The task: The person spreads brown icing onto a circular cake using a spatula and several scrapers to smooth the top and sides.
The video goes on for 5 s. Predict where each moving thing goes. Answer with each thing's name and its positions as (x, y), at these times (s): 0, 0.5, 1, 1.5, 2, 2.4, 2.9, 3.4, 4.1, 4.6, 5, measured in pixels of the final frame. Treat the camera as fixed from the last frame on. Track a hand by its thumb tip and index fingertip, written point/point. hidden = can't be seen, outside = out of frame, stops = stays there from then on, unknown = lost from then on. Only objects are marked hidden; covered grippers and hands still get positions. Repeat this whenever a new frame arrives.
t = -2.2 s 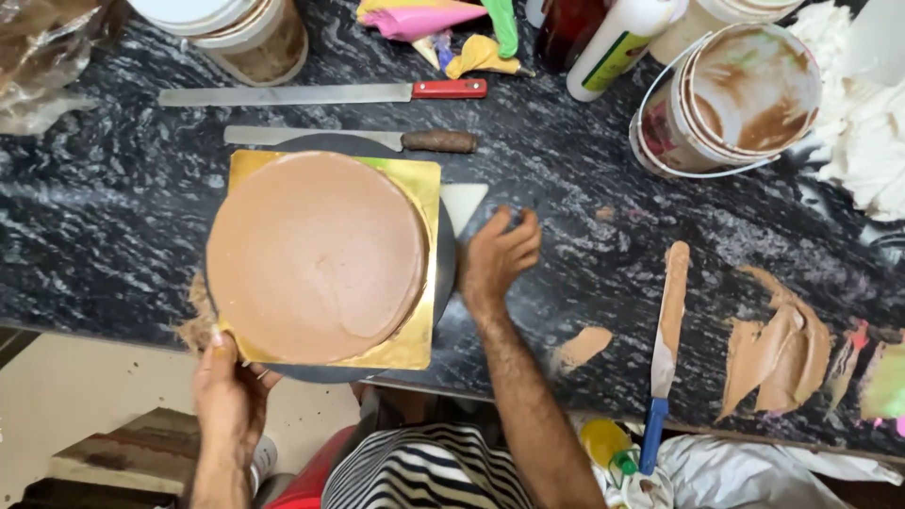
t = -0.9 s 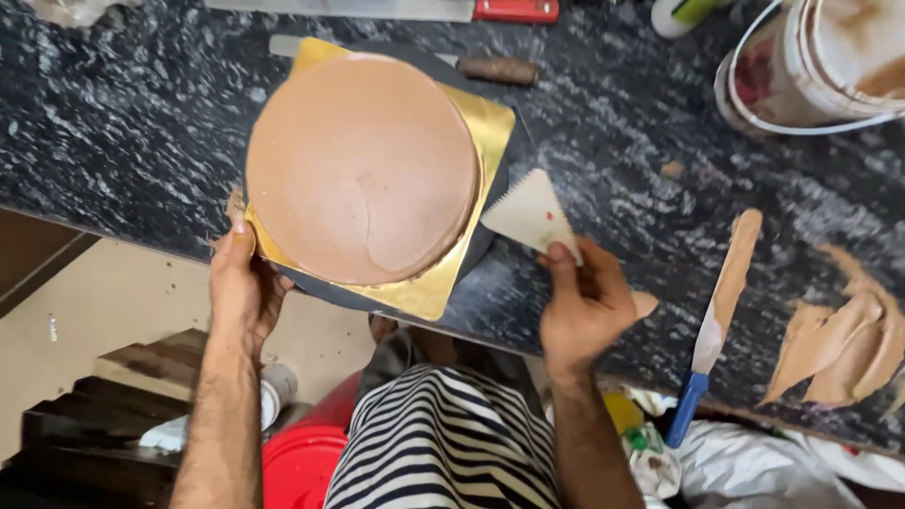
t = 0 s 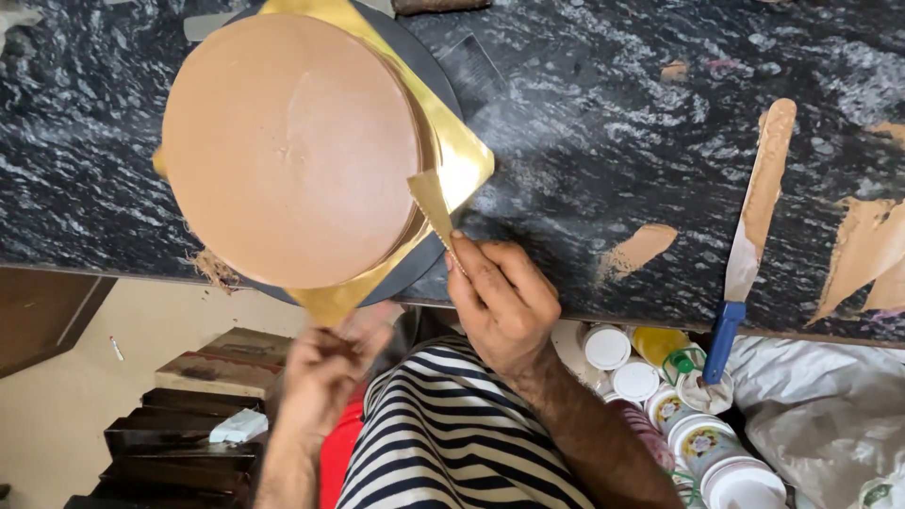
round brown iced cake on gold board: (293, 151) (291, 151) (293, 155) (297, 154) (348, 149) (364, 143) (316, 151) (369, 161) (366, 141) (372, 144) (351, 129)
dark round cake turntable: (325, 158) (324, 155) (328, 154) (326, 154) (360, 173) (367, 166) (329, 161) (375, 180) (371, 150) (375, 153) (358, 141)
white triangular serrated scraper: (434, 208) (434, 204) (437, 205) (438, 217) (587, 270) (519, 297) outside stops
black rectangular scraper: (472, 71) (472, 71) (472, 71) (472, 71) (475, 70) (477, 69) (479, 69) (540, 195) (515, 192) (521, 200) (499, 226)
left hand: (355, 374)/(352, 328) (366, 376)/(360, 305) (354, 367)/(347, 306) (342, 360)/(314, 283) (275, 304)/(266, 253) (267, 249)/(291, 231) (231, 258)/(253, 238) (233, 209)/(262, 204) (343, 335)/(328, 267) (342, 346)/(321, 275) (364, 349)/(349, 280)
right hand: (453, 253)/(457, 230) (454, 255)/(457, 233) (455, 258)/(458, 235) (452, 266)/(456, 245) (623, 283)/(630, 268) (578, 288)/(569, 263) (498, 82)/(509, 66) (567, 178)/(579, 158) (539, 182)/(550, 175) (540, 191)/(551, 181) (525, 218)/(537, 207)

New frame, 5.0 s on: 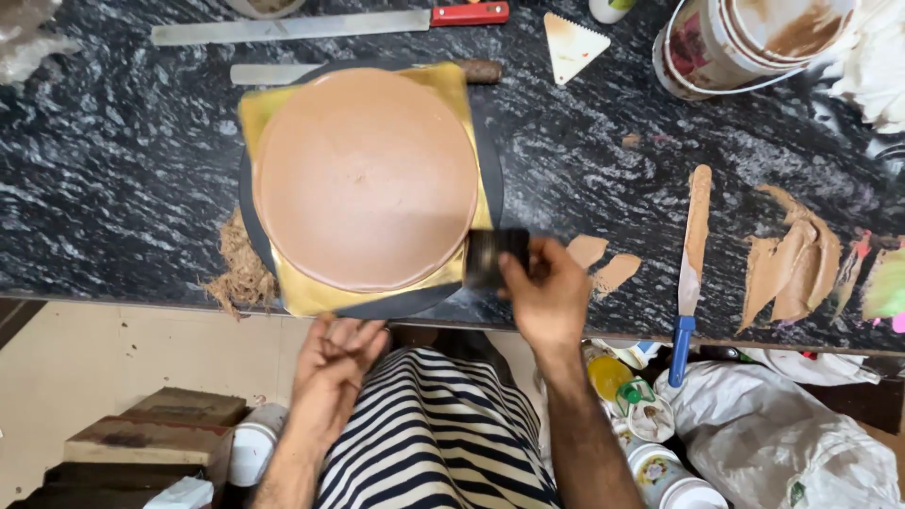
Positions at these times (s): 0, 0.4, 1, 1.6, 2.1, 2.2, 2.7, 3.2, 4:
round brown iced cake on gold board: (366, 180) (373, 203) (340, 202) (332, 197) stops
dark round cake turntable: (371, 189) (380, 210) (361, 202) (355, 198) (358, 196) (355, 196) (356, 196) (353, 193) (351, 200)
black rectangular scraper: (496, 259) (570, 209) (502, 260) (485, 251) (476, 245) (511, 241) (507, 230) (507, 238) (471, 240)
left hand: (360, 374)/(348, 310) (323, 364)/(318, 306) (280, 351)/(269, 293) (298, 361)/(283, 302) (301, 363)/(287, 307) (302, 365)/(287, 305) (312, 365)/(293, 304) (319, 366)/(301, 308) (311, 364)/(294, 301)
right hand: (511, 257)/(521, 249) (565, 223)/(560, 208) (517, 291)/(528, 275) (504, 280)/(513, 262) (503, 278)/(510, 263) (516, 271)/(528, 253) (511, 271)/(517, 264) (504, 273)/(510, 264) (498, 272)/(505, 264)

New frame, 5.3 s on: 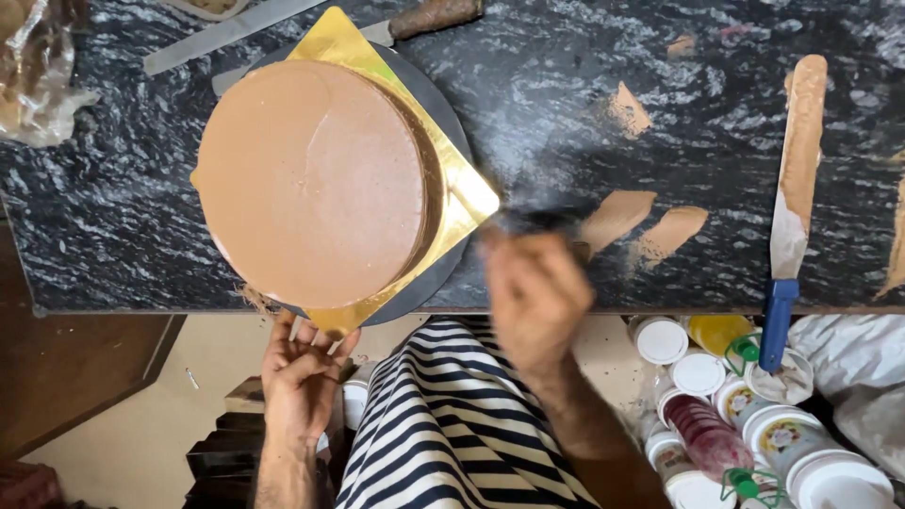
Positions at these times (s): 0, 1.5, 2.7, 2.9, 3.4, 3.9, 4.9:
black rectangular scraper: (484, 219) (485, 203) (490, 177) (497, 197) (491, 183) (492, 200) (441, 214)

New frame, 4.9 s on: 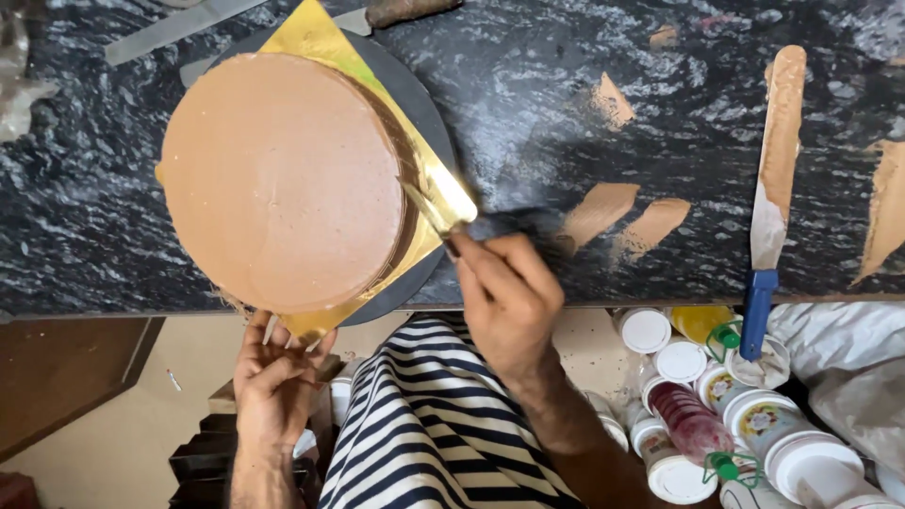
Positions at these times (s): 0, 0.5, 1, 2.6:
round brown iced cake on gold board: (283, 182) (284, 182) (270, 186) (342, 122)
dark round cake turntable: (311, 175) (313, 173) (298, 185) (333, 145)
black rectangular scraper: (428, 211) (457, 208) (525, 192) outside
brown fibrous scrubbing wad: (232, 300) (232, 300) (232, 300) (106, 172)
left hand: (299, 365)/(270, 299) (304, 363)/(278, 298) (306, 366)/(284, 307) (150, 177)/(122, 150)
right hand: (470, 245)/(472, 232) (483, 241)/(487, 224) (530, 240)/(539, 231) unknown

